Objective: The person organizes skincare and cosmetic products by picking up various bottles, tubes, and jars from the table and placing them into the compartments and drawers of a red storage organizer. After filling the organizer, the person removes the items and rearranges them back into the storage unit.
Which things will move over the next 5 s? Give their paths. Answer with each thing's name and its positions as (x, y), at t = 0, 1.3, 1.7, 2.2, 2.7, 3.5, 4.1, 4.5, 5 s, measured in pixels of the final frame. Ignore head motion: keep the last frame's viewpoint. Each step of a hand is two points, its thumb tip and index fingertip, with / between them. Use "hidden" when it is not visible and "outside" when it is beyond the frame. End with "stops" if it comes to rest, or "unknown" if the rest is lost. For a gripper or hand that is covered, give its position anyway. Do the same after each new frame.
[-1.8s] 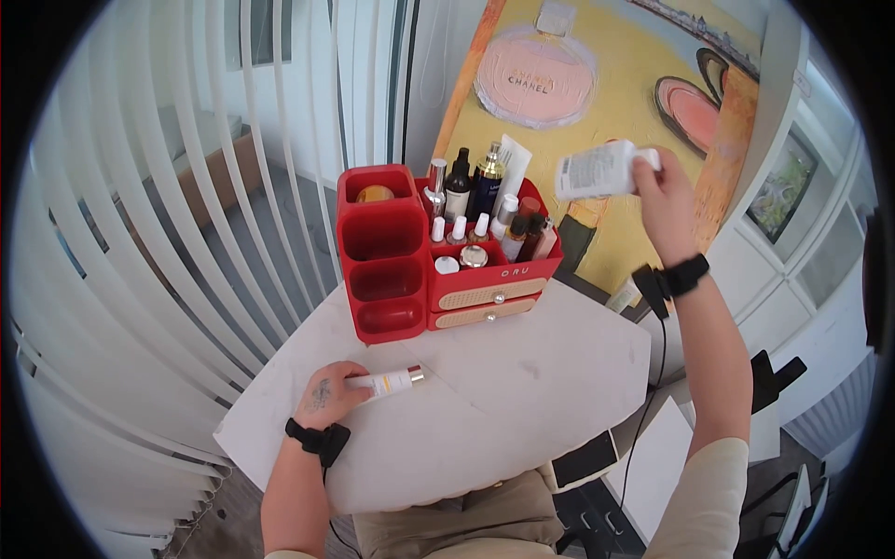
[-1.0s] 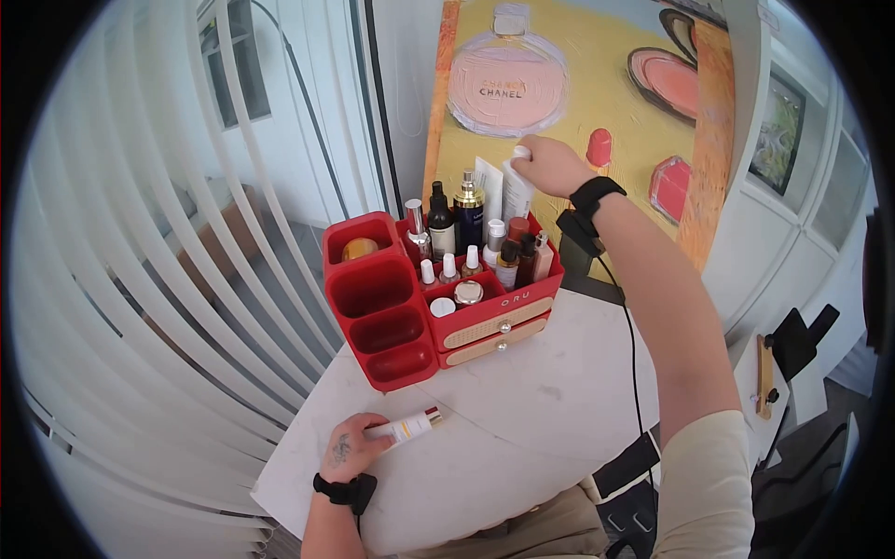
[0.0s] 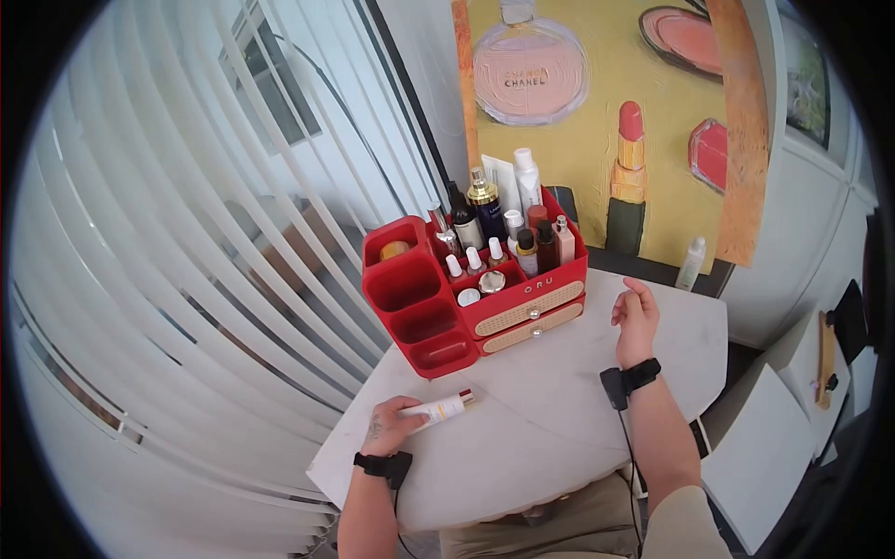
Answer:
white cream tube: (439, 409) (469, 227) (472, 231) (465, 227) (455, 225) stops
left hand: (426, 419)/(422, 409) (468, 218)/(464, 198) (475, 210)/(472, 184) (461, 221)/(457, 173) (452, 213)/(441, 175) (375, 372)/(387, 362) (390, 366)/(394, 350) (416, 372)/(406, 341) (408, 370)/(403, 345)
right hand: (630, 291)/(625, 279) (607, 303)/(600, 298) (604, 306)/(597, 300) (603, 306)/(596, 300) (606, 304)/(599, 299) (603, 304)/(596, 299) (595, 303)/(593, 284) (578, 312)/(575, 280) (578, 313)/(574, 281)

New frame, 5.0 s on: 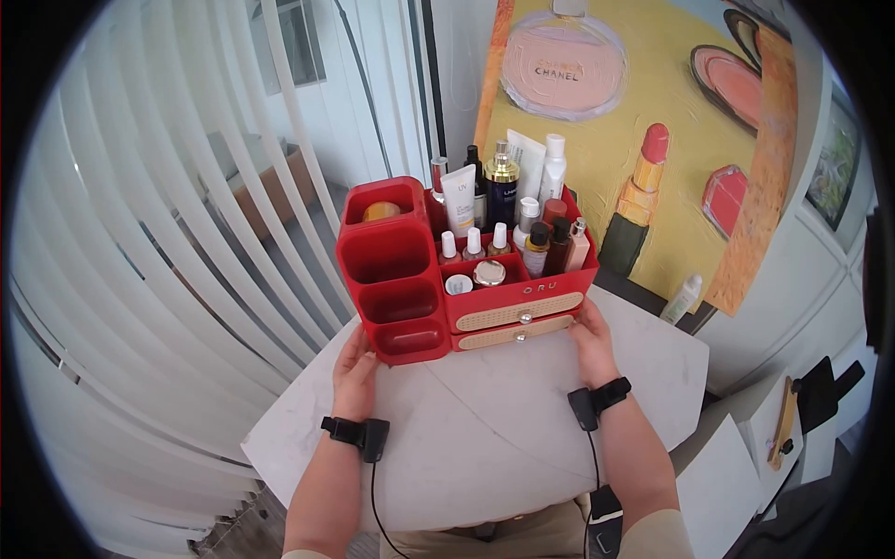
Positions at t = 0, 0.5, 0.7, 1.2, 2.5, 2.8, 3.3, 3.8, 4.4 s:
left hand: (371, 354)/(369, 324) (372, 354)/(370, 326) (372, 355)/(371, 327) (372, 356)/(375, 327) (373, 355)/(374, 328) (372, 354)/(374, 327) (370, 354)/(373, 328) (371, 353)/(377, 328) (369, 354)/(351, 324)
right hand: (571, 327)/(572, 292) (571, 326)/(573, 292) (572, 326)/(573, 293) (571, 326)/(573, 292) (572, 323)/(574, 293) (571, 322)/(572, 294) (572, 321)/(572, 294) (571, 321)/(573, 293) (572, 324)/(591, 287)

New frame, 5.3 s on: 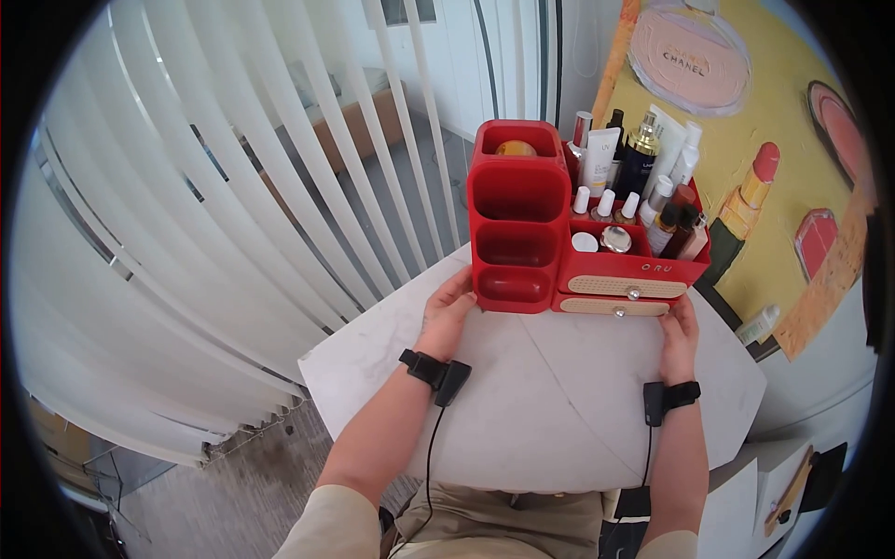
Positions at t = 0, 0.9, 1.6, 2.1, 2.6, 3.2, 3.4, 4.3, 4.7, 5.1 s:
right hand: (665, 313)/(674, 285) (667, 316)/(675, 286) (666, 316)/(673, 286) (666, 314)/(675, 287) (664, 314)/(673, 285) (666, 312)/(673, 287) (665, 313)/(672, 287) (667, 312)/(676, 286) (666, 314)/(674, 288) (685, 313)/(687, 293)

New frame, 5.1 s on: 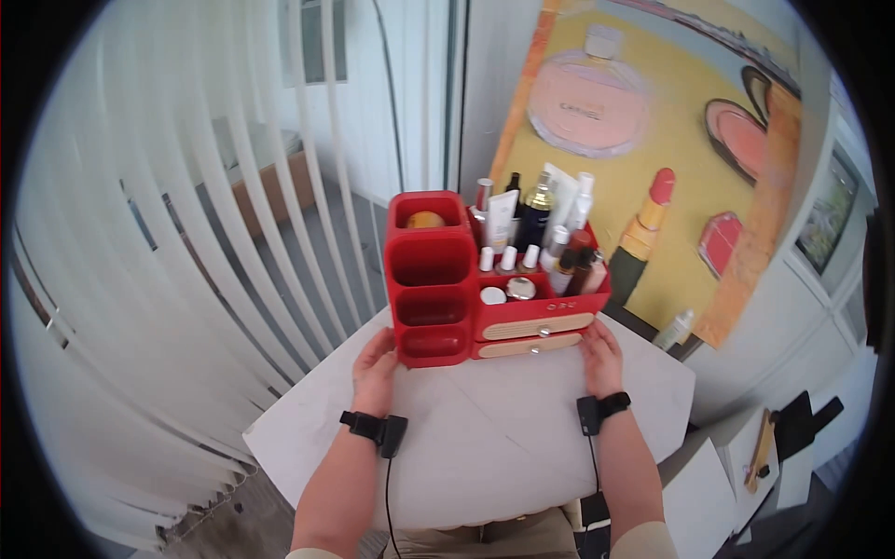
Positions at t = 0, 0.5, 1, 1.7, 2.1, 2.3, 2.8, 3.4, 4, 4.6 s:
square pink foundation bottle: (594, 275) (594, 275) (591, 266) (570, 372) (545, 385) stops
pair of black-capped brown and amber bottles: (571, 271) (571, 271) (571, 271) (571, 271) (571, 271) (571, 271) (571, 271) (576, 274) (586, 270) (599, 264)
left hand: (398, 353)/(396, 330) (391, 354)/(393, 328) (393, 352)/(400, 327) (392, 355)/(395, 329) (393, 356)/(396, 330) (391, 355)/(394, 330) (455, 345)/(451, 315) (584, 274)/(566, 250) (601, 275)/(597, 254) (617, 247)/(603, 229)
right hand: (596, 337)/(595, 320) (610, 268)/(615, 256) (598, 254)/(597, 256) (595, 352)/(582, 354) (566, 374)/(558, 374) (564, 376)/(557, 368) (581, 365)/(572, 360) stops

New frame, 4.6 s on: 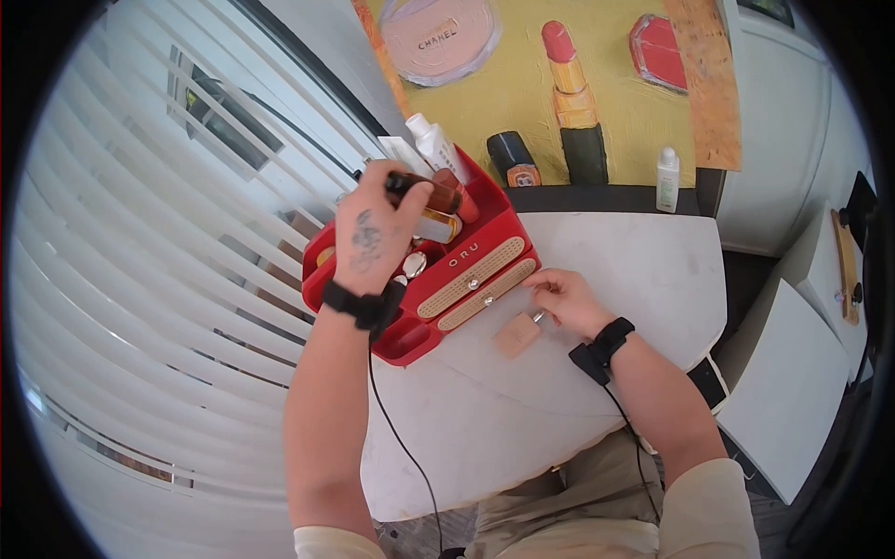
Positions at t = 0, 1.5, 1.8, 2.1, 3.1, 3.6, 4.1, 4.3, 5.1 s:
pair of black-capped brown and amber bottles: (432, 210) (473, 352) stops
yellow nail polish bottle: (416, 231) (416, 231) hidden hidden (513, 386) (505, 385) (505, 405) (509, 410) (502, 404)
clear nail polish bottle: (398, 247) (398, 247) (398, 247) (398, 245) (505, 369) (501, 368) stops
coral nail polish bottle: (379, 259) (379, 259) (379, 259) (379, 259) (379, 259) (379, 259) (381, 257) (382, 256) (473, 385)
left hand: (425, 186)/(405, 180) (440, 368)/(434, 350) (440, 366)/(434, 350) (440, 366)/(435, 350) (437, 367)/(437, 352) (392, 342)/(377, 323) (380, 256)/(378, 255) (364, 256)/(361, 254) (453, 399)/(451, 383)
right hand: (537, 294)/(527, 290) (431, 255)/(427, 231) (385, 250)/(383, 225) (390, 247)/(386, 238) (516, 390)/(505, 357) (514, 394)/(502, 372) (520, 403)/(503, 384) (523, 403)/(512, 387) (525, 408)/(518, 395)

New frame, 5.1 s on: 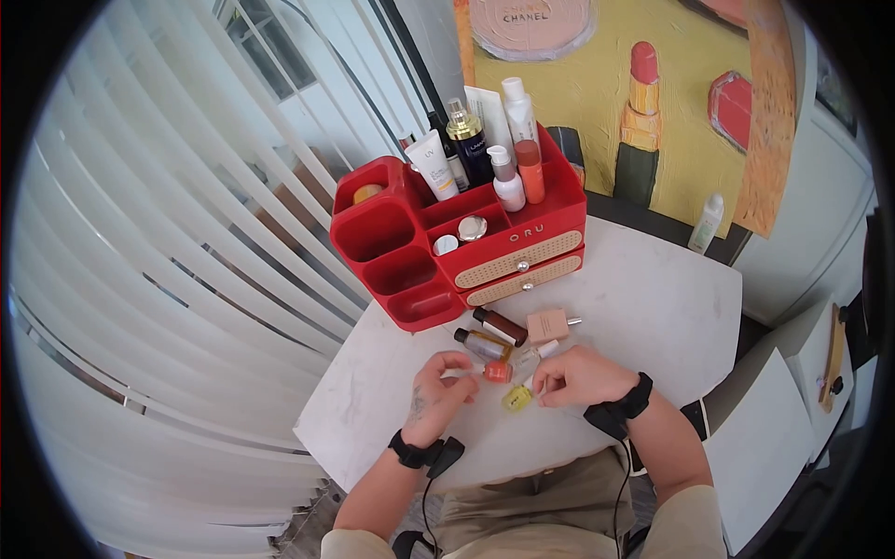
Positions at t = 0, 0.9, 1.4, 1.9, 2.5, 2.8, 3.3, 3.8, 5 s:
yellow nail polish bottle: (519, 397) (526, 383) (507, 388) (508, 381) (512, 378) (514, 377) (517, 374) (517, 374) hidden
jar with shiny silver lid: (473, 228) (473, 228) (473, 228) (473, 228) (467, 228) (472, 222) (529, 398) (517, 405) hidden
left hand: (472, 381)/(471, 364) (490, 412)/(511, 395) (476, 389)/(490, 373) (468, 392)/(484, 375) (493, 422)/(518, 386) (491, 422)/(519, 383) (482, 392)/(497, 377) (456, 356)/(457, 343) (452, 254)/(461, 241)
right hand: (547, 405)/(540, 391) (543, 378)/(538, 381) (516, 393)/(504, 362) (501, 390)/(487, 361) (451, 241)/(474, 215) (454, 231)/(472, 211) (531, 391)/(530, 374) (511, 420)/(508, 372) (500, 395)/(505, 383)

